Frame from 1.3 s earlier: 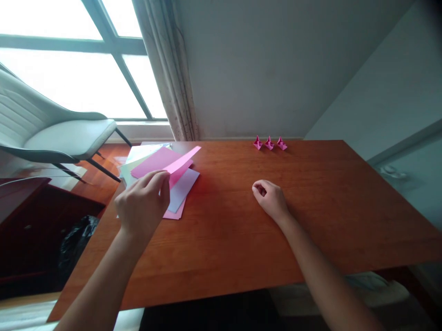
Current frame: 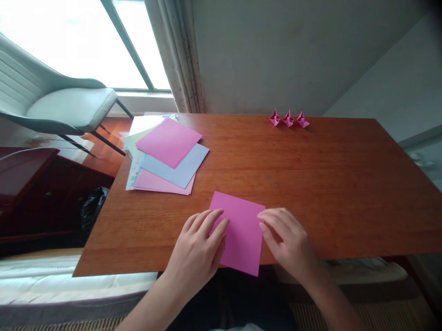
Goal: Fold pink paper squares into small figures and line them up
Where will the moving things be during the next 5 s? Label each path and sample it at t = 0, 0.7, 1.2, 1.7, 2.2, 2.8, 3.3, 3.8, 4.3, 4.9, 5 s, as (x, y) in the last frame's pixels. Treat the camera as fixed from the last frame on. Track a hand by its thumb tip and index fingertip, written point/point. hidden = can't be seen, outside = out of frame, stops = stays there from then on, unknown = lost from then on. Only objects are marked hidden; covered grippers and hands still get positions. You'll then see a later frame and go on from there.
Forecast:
pink paper square: (233, 232) (235, 234) (235, 231) (228, 220) (232, 218) (232, 215) (232, 213) (233, 215) (246, 220) (249, 228) (249, 228)
left hand: (222, 235)/(230, 221) (221, 251)/(228, 234) (218, 256)/(225, 235) (227, 286)/(249, 273) (238, 273)/(253, 254) (255, 258)/(250, 225) (255, 252)/(249, 222) (255, 255)/(250, 222) (226, 216)/(214, 184) (230, 225)/(223, 223) (230, 225)/(223, 224)
right hand: (265, 226)/(256, 220) (248, 270)/(238, 256) (253, 263)/(243, 262) (261, 222)/(254, 227) (253, 218)/(247, 221) (262, 201)/(254, 197) (253, 203)/(249, 204) (257, 208)/(254, 207) (273, 212)/(273, 210) stops

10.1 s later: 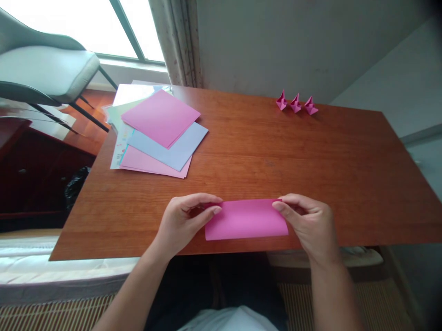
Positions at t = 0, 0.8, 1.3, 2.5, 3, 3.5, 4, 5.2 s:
pink paper square: (247, 219) (246, 219) (246, 218) (240, 195) (239, 195) (240, 195) (241, 190) (241, 194)
left hand: (220, 211)/(222, 204) (218, 210)/(220, 204) (219, 209)/(221, 201) (219, 182)/(218, 183) (228, 185)/(229, 188) (233, 192)/(237, 197) (237, 200)/(239, 195) (232, 201)/(238, 194)
right hand: (272, 204)/(273, 206) (272, 203)/(274, 206) (271, 204)/(272, 203) (260, 185)/(263, 187) (248, 184)/(253, 185) (243, 188)/(243, 195) (244, 196)/(245, 201) (243, 192)/(245, 198)

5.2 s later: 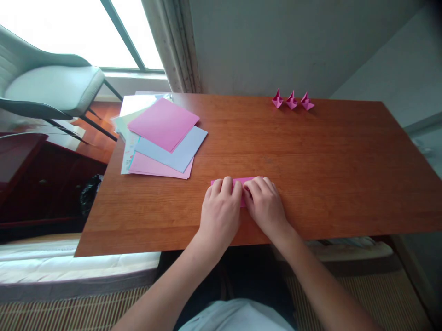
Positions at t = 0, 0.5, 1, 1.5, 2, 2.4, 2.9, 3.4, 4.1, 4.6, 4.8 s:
pink paper square: (242, 191) (237, 193) (239, 191) (239, 192) (239, 192) (239, 192) (239, 191) (241, 193) (248, 197) (248, 195) (250, 200)
left hand: (234, 198)/(239, 191) (214, 218)/(227, 198) (246, 241)/(237, 206) (245, 240)/(237, 206) (243, 238)/(236, 205) (243, 237)/(236, 205) (243, 236)/(237, 205) (226, 207)/(233, 201) (227, 192)/(224, 193) (228, 189)/(234, 185) (233, 194)/(239, 191)
right hand: (244, 189)/(246, 195) (246, 189)/(245, 193) (245, 202)/(247, 190) (271, 199)/(267, 189) (258, 209)/(254, 192) (259, 207)/(255, 190) (260, 204)/(256, 197) (265, 199)/(261, 202) (270, 193)/(268, 188) (269, 190)/(269, 181) (262, 190)/(272, 169)

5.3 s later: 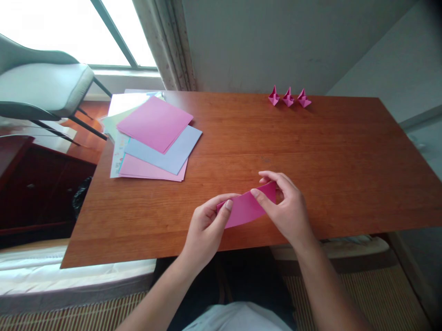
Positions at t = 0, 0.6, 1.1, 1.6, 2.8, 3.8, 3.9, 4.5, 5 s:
pink paper square: (246, 207) (248, 199) (239, 201) (237, 202) (247, 213) (257, 212) (260, 217) stops
left hand: (236, 202)/(241, 198) (226, 195)/(232, 189) (219, 190)/(234, 195) (235, 196)/(239, 190) (244, 203)/(243, 205) (232, 203)/(238, 201) (233, 203)/(239, 201) (240, 209)/(250, 204) (278, 253)/(265, 199)
right hand: (254, 190)/(259, 176) (261, 191)/(274, 166) (250, 215)/(239, 202) (252, 227)/(233, 218) (258, 208)/(256, 199) (264, 200)/(261, 208) (263, 203)/(259, 209) (264, 202)/(251, 199) (262, 196)/(253, 190)

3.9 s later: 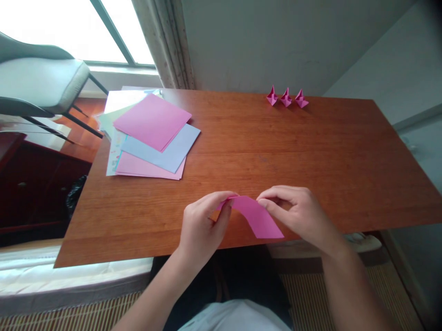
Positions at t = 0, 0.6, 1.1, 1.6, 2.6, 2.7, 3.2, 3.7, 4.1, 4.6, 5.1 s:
pink paper square: (257, 215) (257, 221) (258, 218) (249, 205) (250, 219) (249, 219) (247, 217) stops
left hand: (231, 201)/(237, 200) (238, 208)/(247, 203) (274, 250)/(263, 197) (241, 217)/(248, 207) (246, 208)/(240, 211) (245, 208)/(239, 209) (241, 206)/(240, 206) stops
right hand: (260, 201)/(257, 207) (262, 201)/(249, 198) (260, 194)/(251, 189) (260, 202)/(247, 199) (248, 205)/(256, 210) (246, 206)/(255, 211) (249, 203)/(251, 208) stops

